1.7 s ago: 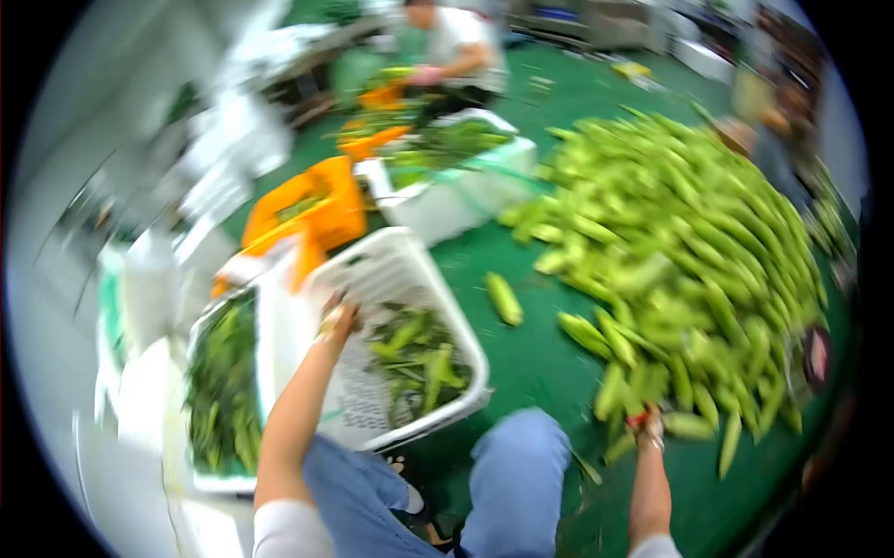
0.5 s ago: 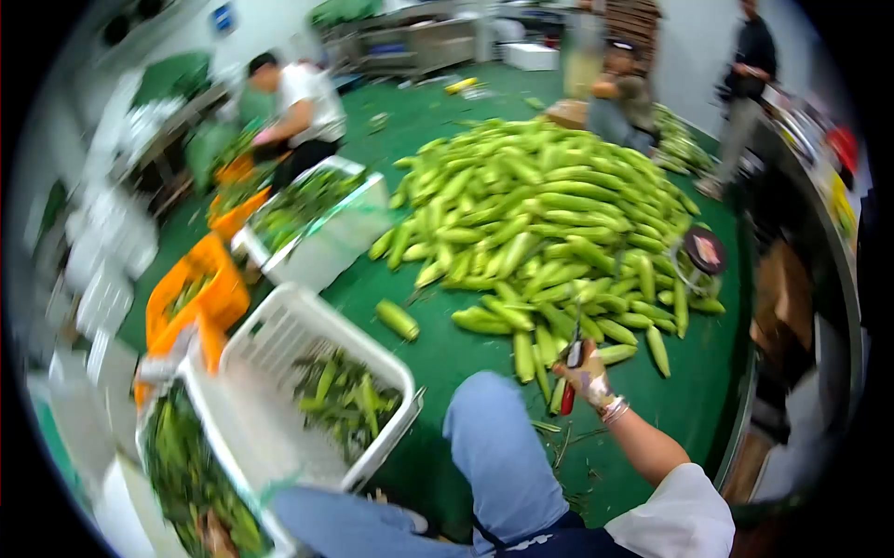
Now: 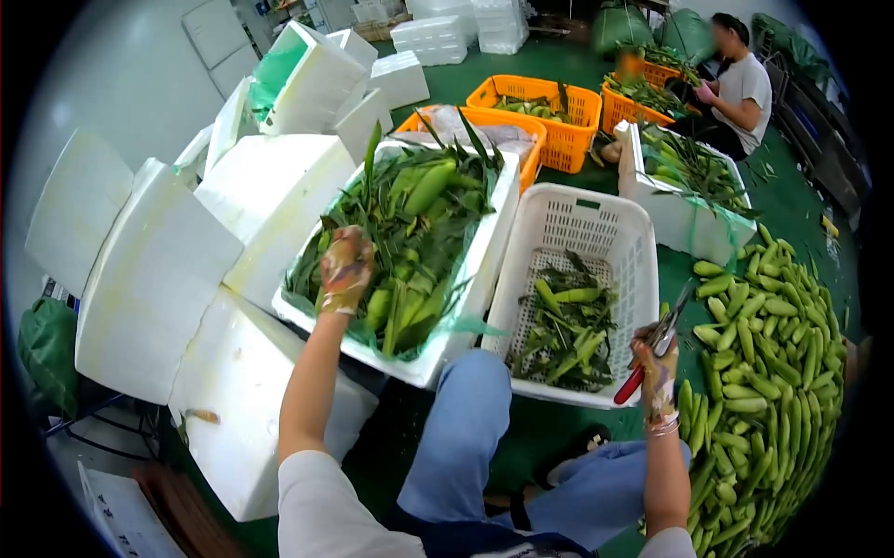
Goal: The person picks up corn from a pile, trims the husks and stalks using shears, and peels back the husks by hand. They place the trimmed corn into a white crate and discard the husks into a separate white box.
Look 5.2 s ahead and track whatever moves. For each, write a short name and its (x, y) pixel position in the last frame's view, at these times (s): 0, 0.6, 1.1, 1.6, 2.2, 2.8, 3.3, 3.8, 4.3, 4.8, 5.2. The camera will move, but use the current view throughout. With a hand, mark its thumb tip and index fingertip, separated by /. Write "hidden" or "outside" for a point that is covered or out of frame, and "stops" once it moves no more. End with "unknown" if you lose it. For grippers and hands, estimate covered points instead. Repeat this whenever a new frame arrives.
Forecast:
red-handled shears: (657, 345) (617, 350) (641, 326) (655, 358) (655, 352) (783, 470) (811, 418) (661, 380) (633, 377) (695, 344) (621, 372)
ear of corn in green husk: (430, 186) (449, 163) (629, 277) (656, 298) (574, 266) (579, 284) (570, 285) (579, 291) (625, 326) (665, 297) (618, 257)
left hand: (375, 248)/(368, 235) (438, 193)/(427, 173) (607, 290)/(628, 272) (627, 241)/(633, 246) (528, 203)/(522, 193) (549, 222)/(550, 211) (545, 221)/(547, 216) (549, 223)/(549, 220) (608, 253)/(614, 258) (617, 249)/(633, 246) (566, 224)/(580, 223)
right hand: (638, 345)/(653, 332) (598, 353)/(618, 336) (625, 328)/(652, 301) (644, 362)/(668, 330) (655, 341)/(672, 338) (798, 452)/(791, 450) (818, 397)/(809, 406) (653, 379)/(662, 379) (627, 381)/(643, 366) (687, 338)/(687, 332) (608, 367)/(621, 359)

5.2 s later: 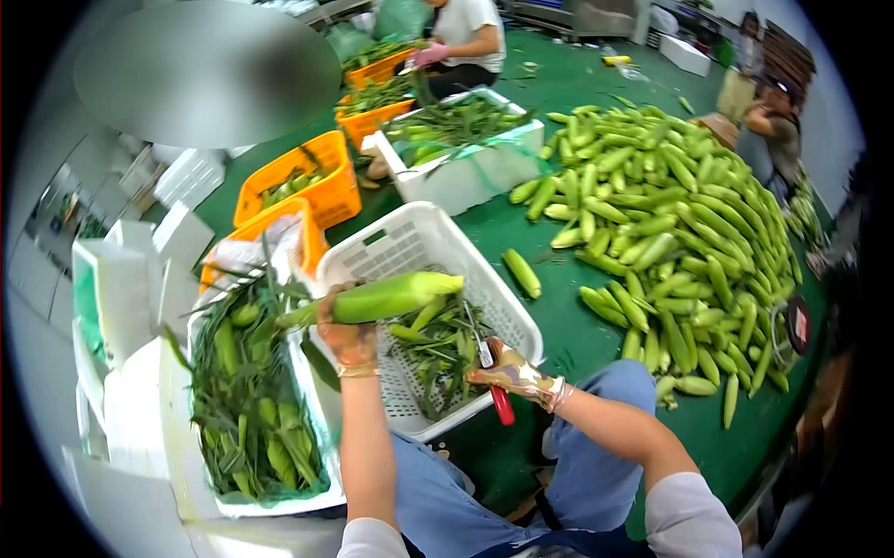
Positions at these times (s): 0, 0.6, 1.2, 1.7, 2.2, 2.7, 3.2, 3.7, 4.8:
red-handled shears: (489, 365) (466, 353) (485, 352) (474, 342) (451, 335) (451, 325) (487, 292) (467, 323) (488, 329)
ear of corn in green husk: (384, 297) (387, 313) (390, 332) (399, 325) (396, 320) (417, 324) (419, 320) (382, 331) (407, 343)
left hand: (328, 302)/(340, 290) (350, 314)/(359, 306) (338, 284)/(361, 295) (339, 295)/(344, 301) (380, 312)/(365, 290) (413, 324)/(408, 304) (374, 295)/(391, 290) (318, 296)/(335, 296) (423, 349)/(407, 321)
right hand: (469, 376)/(483, 352) (443, 339)/(438, 343) (459, 348)/(468, 341) (463, 356)/(468, 331) (440, 351)/(456, 313) (445, 312)/(455, 277) (476, 287)/(487, 270) (447, 329)/(459, 315) (472, 348)/(487, 348)

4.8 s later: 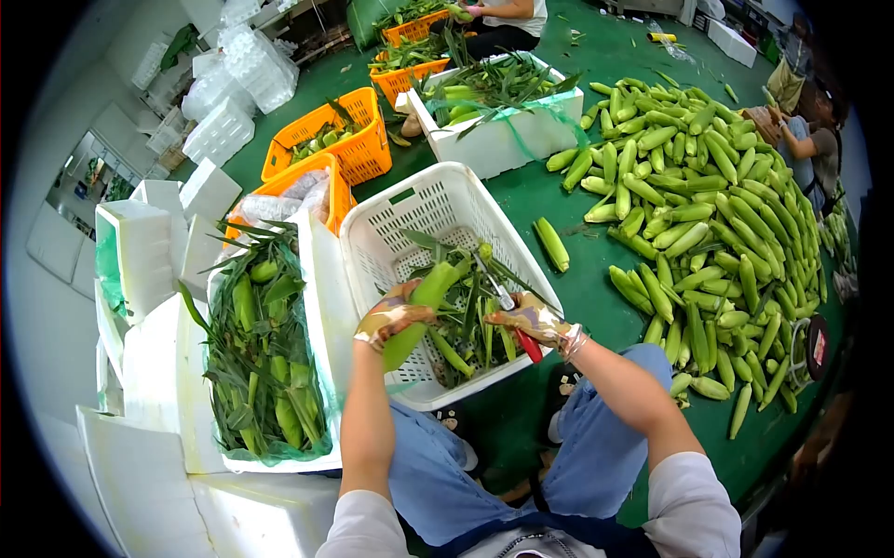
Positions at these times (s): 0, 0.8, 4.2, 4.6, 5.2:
red-handled shears: (506, 303) (508, 331) hidden (722, 405) (487, 321)
ear of corn in green husk: (420, 310) (469, 315) hidden hidden hidden
left hand: (436, 317)/(424, 286) (447, 273)/(468, 277) unknown
right hand: (486, 322)/(503, 322) (490, 342)/(504, 319) unknown

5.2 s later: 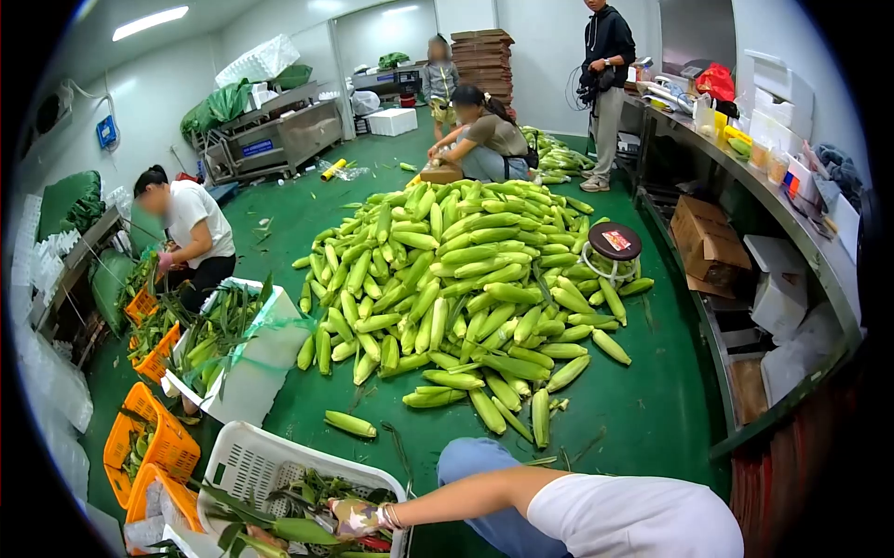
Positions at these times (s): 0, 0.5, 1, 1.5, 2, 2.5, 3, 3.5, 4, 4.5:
red-handled shears: (332, 526) (343, 516) (353, 503) (360, 540) (341, 538) (342, 527) (339, 525) (328, 511) (313, 486) (327, 537)
ear of corn in green husk: (300, 531) (305, 511) (297, 515) (263, 526) (260, 520) (274, 520) (284, 541) (271, 540) (276, 535) (288, 557)
left hand: (256, 515)/(253, 508) (252, 512)/(263, 508) (258, 515)/(257, 500) (222, 538)/(226, 529) (217, 545)/(221, 531) (235, 532)/(238, 532) (230, 521)/(238, 522) (205, 531)/(215, 522) (214, 539)/(217, 527) (222, 527)/(238, 525)
right hand: (328, 535)/(328, 514) (327, 515)/(338, 518) (340, 523)/(320, 487) (344, 549)/(346, 545) (334, 549)/(343, 549) (326, 537)/(329, 530) (329, 541)/(333, 519) (325, 521)/(327, 522) (328, 505)/(324, 511) outside/(310, 526)

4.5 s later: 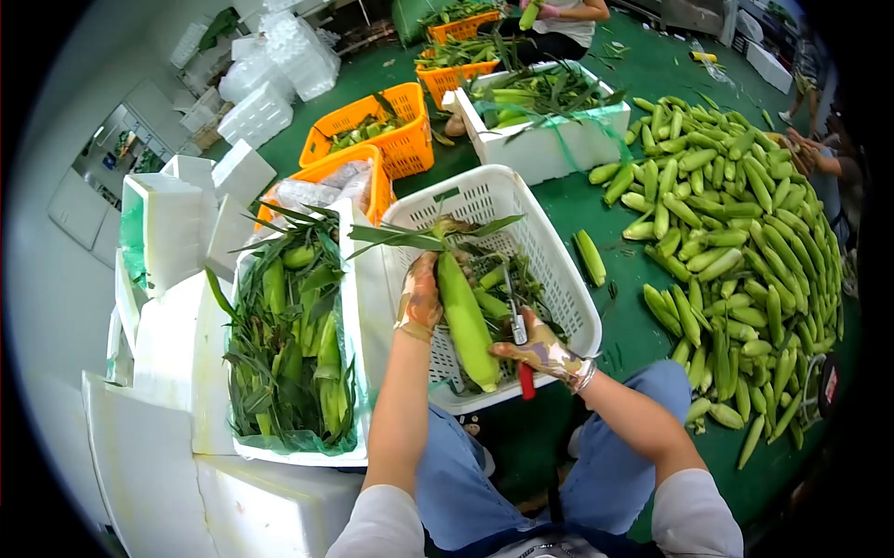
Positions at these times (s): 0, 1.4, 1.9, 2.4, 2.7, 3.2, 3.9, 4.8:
red-handled shears: (520, 335) (553, 335) (556, 338) (737, 309) (765, 308) (609, 323) (582, 306) (531, 319)
ear of corn in green husk: (467, 321) (477, 337) (532, 316) hidden hidden hidden hidden hidden
ear of corn in green husk: hidden hidden hidden hidden hidden (300, 331) (513, 278) (475, 271)
left hand: (436, 245)/(455, 256) (484, 329)/(504, 301) (535, 292)/(541, 268) (297, 325)/(300, 325) (291, 373)/(285, 361) (308, 353)/(288, 329) (480, 250)/(473, 244) (400, 274)/(406, 269)
right hand: (493, 351)/(511, 310) (540, 352)/(539, 365) (534, 354)/(549, 313) (730, 311)/(733, 305) (757, 323)/(765, 311) (582, 339)/(597, 292) (567, 325)/(572, 270) (508, 324)/(521, 304)

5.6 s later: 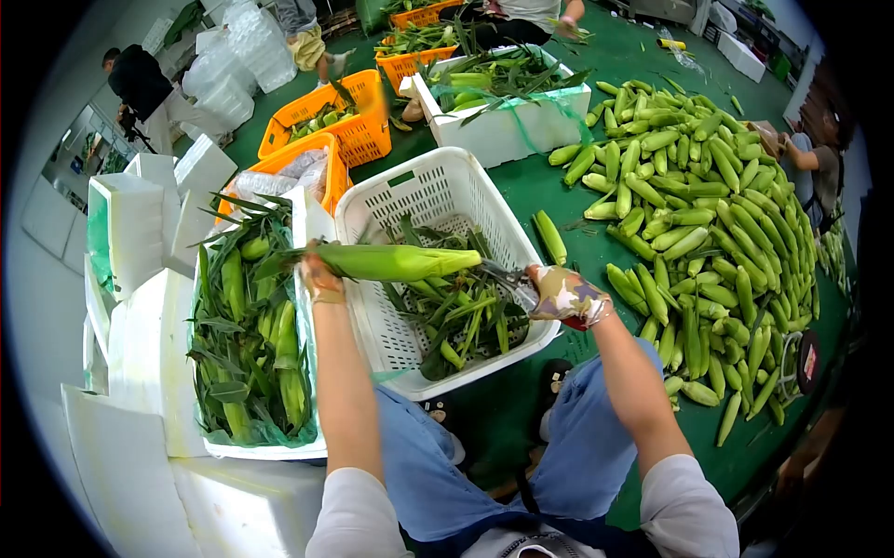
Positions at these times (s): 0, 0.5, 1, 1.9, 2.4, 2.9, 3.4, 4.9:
red-handled shears: (525, 279) (477, 293) (489, 301) (519, 295) (514, 297) (542, 264) (690, 286) (505, 276)
ear of corn in green husk: (391, 262) (410, 277) (376, 285) (435, 321) (418, 309) (467, 312) hidden hidden
ear of corn in green husk: hidden hidden hidden hidden hidden hidden (279, 339) (420, 261)
left hand: (309, 242)/(318, 237) (351, 233)/(358, 234) (306, 227)/(321, 234) (462, 296)/(460, 284) (407, 299)/(444, 285) (478, 291)/(478, 278) (277, 333)/(265, 335) (336, 241)/(351, 233)
right hand: (532, 310)/(535, 284) (463, 301)/(485, 286) (468, 316)/(495, 287) (506, 314)/(506, 281) (500, 314)/(500, 326) (522, 267)/(517, 268) (684, 294)/(690, 287) (491, 283)/(517, 254)

